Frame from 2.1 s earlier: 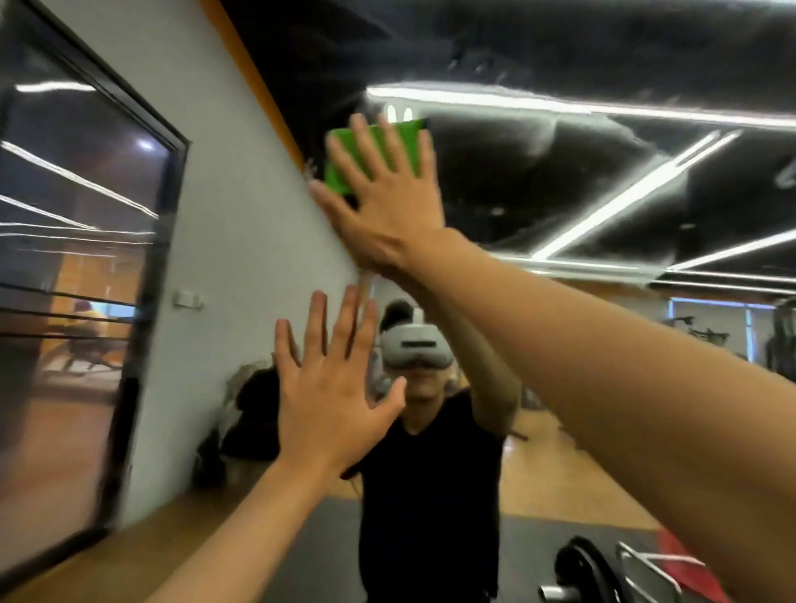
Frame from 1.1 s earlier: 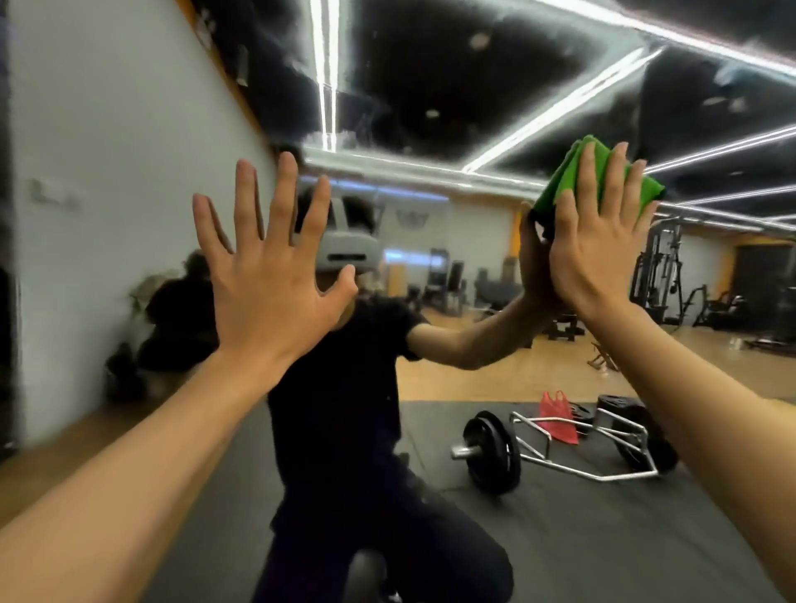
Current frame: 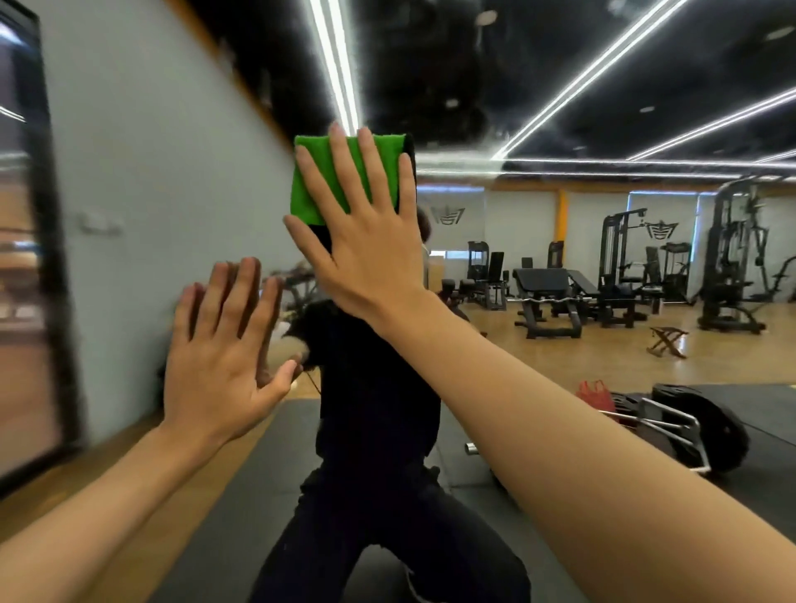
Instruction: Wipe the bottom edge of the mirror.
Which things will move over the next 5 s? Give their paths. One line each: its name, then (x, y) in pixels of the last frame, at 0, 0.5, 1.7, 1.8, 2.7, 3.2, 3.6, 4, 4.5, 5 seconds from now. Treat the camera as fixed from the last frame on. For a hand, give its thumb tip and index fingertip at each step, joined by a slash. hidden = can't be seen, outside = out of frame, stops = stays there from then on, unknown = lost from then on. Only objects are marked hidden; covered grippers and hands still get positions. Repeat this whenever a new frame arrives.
green cleaning cloth: (353, 183) (442, 190) (436, 174) (373, 189) (364, 401) (341, 343) (292, 140) (375, 167) (454, 165) (183, 158)
left hand: (291, 348)/(266, 270) (297, 350)/(268, 271) (298, 348)/(266, 272) (294, 347)/(263, 273) (278, 342)/(263, 275) (273, 350)/(263, 276) (278, 352)/(266, 275) stops
right hand: (296, 218)/(312, 149) (375, 199)/(417, 143) (372, 190)/(404, 129) (308, 217)/(333, 153) (360, 471)/(322, 412) (334, 411)/(295, 349) (251, 199)/(244, 129) (333, 231)/(331, 145) (413, 226)/(416, 141) (126, 234)/(119, 147)

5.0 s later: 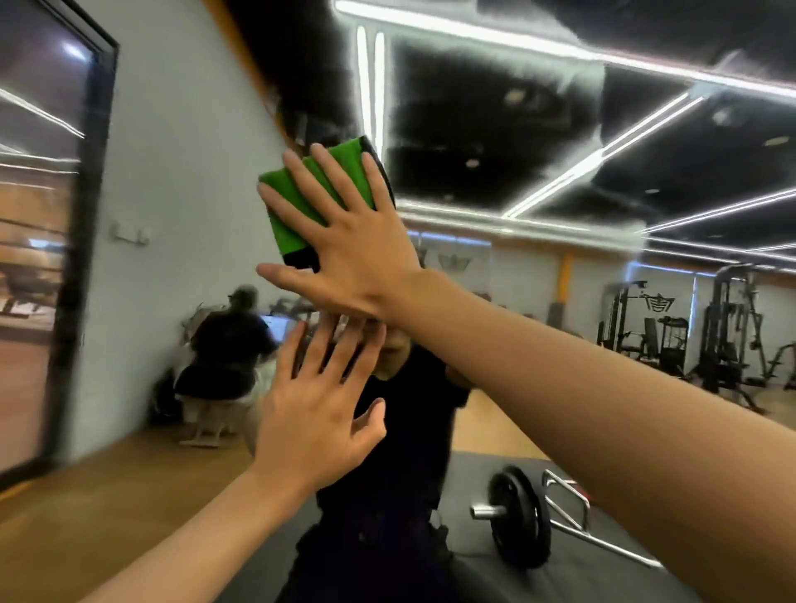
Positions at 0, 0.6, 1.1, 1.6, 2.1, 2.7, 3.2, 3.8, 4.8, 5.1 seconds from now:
green cleaning cloth: (326, 199) (513, 236) (459, 251) (418, 422) (423, 327) (502, 356) outside outside outside outside
left hand: (373, 393)/(371, 319) (385, 392)/(375, 314) (328, 509)/(307, 433) (307, 589)/(258, 519) (312, 584)/(255, 528) (298, 578)/(255, 521) (292, 589)/(258, 526) outside/(297, 579) outside/(292, 580) outside/(291, 577)
right hand: (266, 263)/(266, 181) (447, 266)/(472, 197) (404, 292)/(416, 219) (365, 481)/(369, 397) (390, 383)/(384, 307) (477, 406)/(454, 337) outside outside outside outside/(377, 595)

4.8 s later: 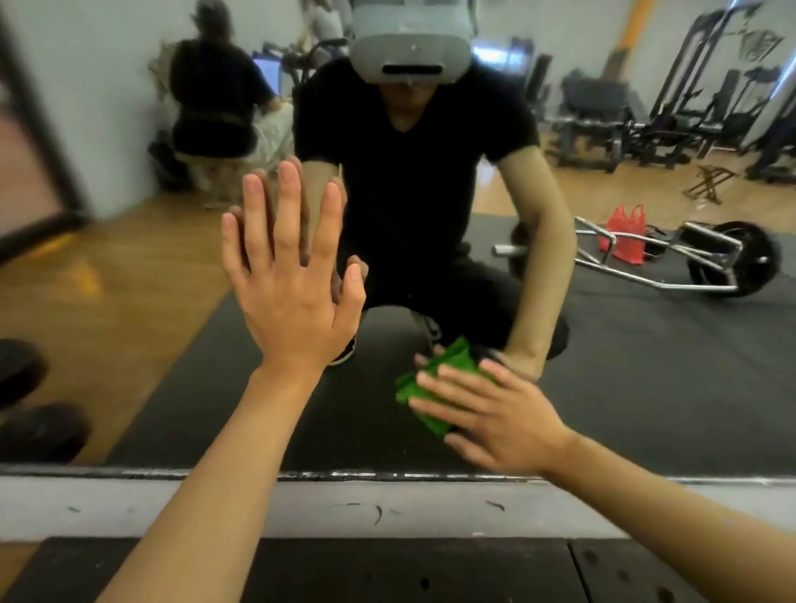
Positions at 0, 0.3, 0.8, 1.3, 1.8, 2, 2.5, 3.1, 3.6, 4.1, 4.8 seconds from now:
green cleaning cloth: (445, 388) (495, 208) (449, 366) (408, 368) (486, 207) outside (491, 429) (561, 72) (613, 96) (601, 108) outside
left hand: (344, 251)/(316, 179) (346, 248)/(314, 177) (342, 253)/(314, 182) (347, 249)/(321, 179) (342, 253)/(314, 184) (345, 251)/(318, 180) (344, 254)/(314, 178) (350, 255)/(325, 180) (476, 147)/(487, 15) (512, 112)/outside (515, 109)/(484, 9)
right hand: (446, 426)/(414, 384) (432, 264)/(430, 186) (446, 407)/(414, 364) (400, 410)/(377, 364) (467, 267)/(434, 201) (488, 64)/outside (489, 464)/(460, 424) (502, 144)/(507, 38) (573, 171)/(562, 73) (574, 185)/(580, 65) outside

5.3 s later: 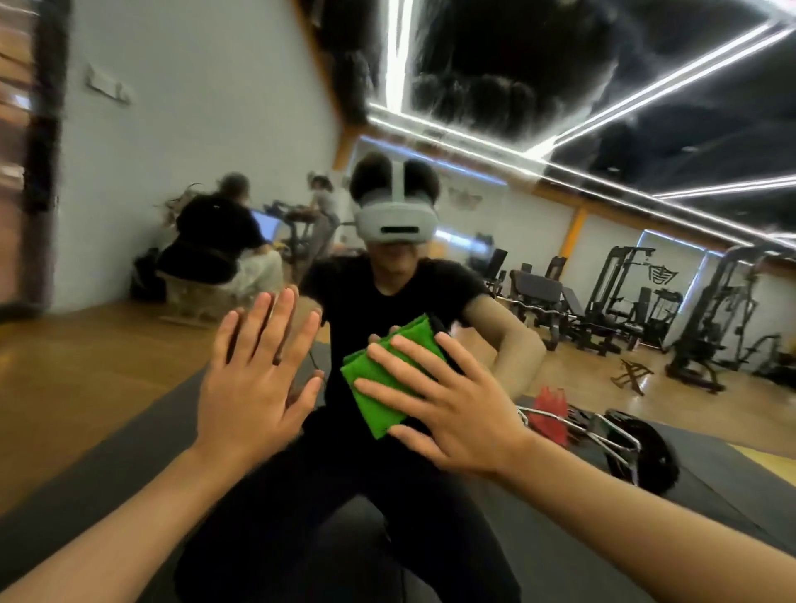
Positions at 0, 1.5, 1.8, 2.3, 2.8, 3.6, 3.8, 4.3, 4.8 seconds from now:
green cleaning cloth: (399, 374) (499, 173) (418, 372) (391, 355) (370, 368) (484, 276) (535, 168) (466, 135) (526, 189)
right hand: (392, 422)/(365, 369) (438, 218)/(466, 142) (408, 421)/(385, 363) (384, 413)/(358, 344) (366, 426)/(342, 354) (467, 320)/(447, 257) (489, 208)/(511, 135) (415, 186)/(425, 101) (478, 237)/(496, 148)

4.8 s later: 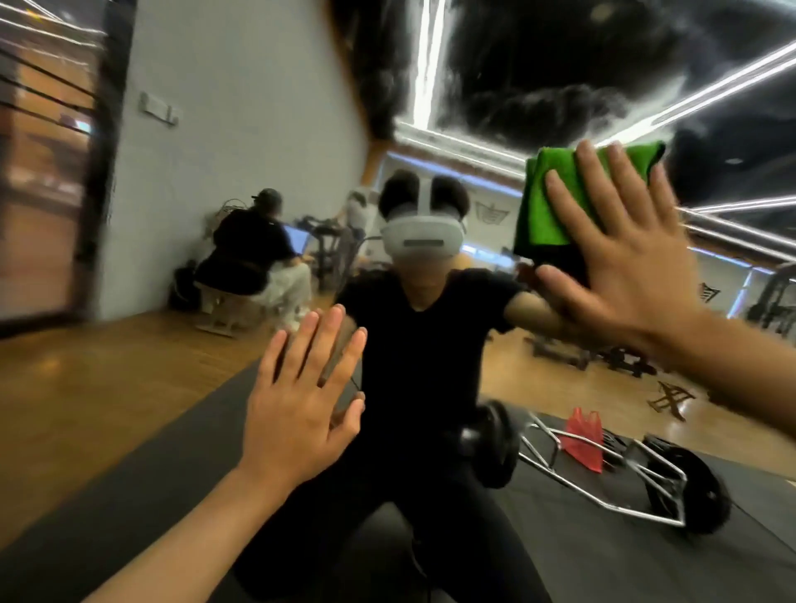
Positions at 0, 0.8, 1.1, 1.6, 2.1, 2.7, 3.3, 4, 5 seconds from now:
green cleaning cloth: (590, 205) (460, 464) (619, 223) (521, 279) (483, 427) (446, 453) outside (416, 575) outside
left hand: (356, 386)/(354, 323) (354, 384)/(353, 321) (358, 383)/(353, 323) (356, 386)/(351, 324) (354, 381)/(352, 322) (346, 450)/(348, 391) (350, 538)/(312, 468) (331, 524)/(307, 467) (339, 528)/(305, 466)
right hand: (536, 254)/(556, 163) (463, 529)/(431, 460) (573, 259)/(591, 183) (515, 329)/(493, 258) (493, 479)/(456, 412) (420, 511)/(415, 438) outside outside/(401, 553) outside

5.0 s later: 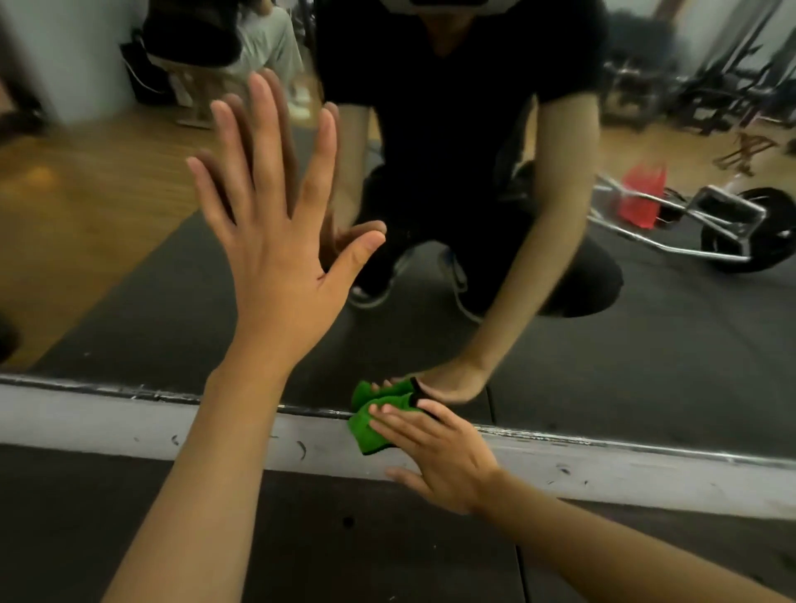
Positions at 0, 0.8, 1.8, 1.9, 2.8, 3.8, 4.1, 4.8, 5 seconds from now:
green cleaning cloth: (387, 416) (555, 200) (610, 116) (613, 119) (473, 419) (507, 423) (447, 407) (726, 17) (549, 301)
left hand: (381, 210)/(307, 122) (374, 216)/(304, 107) (378, 210)/(307, 101) (375, 209)/(305, 111) (467, 249)/(411, 181) (461, 252)/(400, 194) (459, 249)/(400, 193) (455, 260)/(424, 183) (457, 260)/(427, 182)
right hand: (395, 461)/(388, 409) (517, 269)/(520, 174) (515, 196)/(587, 85) (517, 195)/(588, 84) (466, 464)/(457, 414) (501, 460)/(496, 414) (438, 452)/(434, 398) (616, 122)/outside (518, 348)/(521, 285)

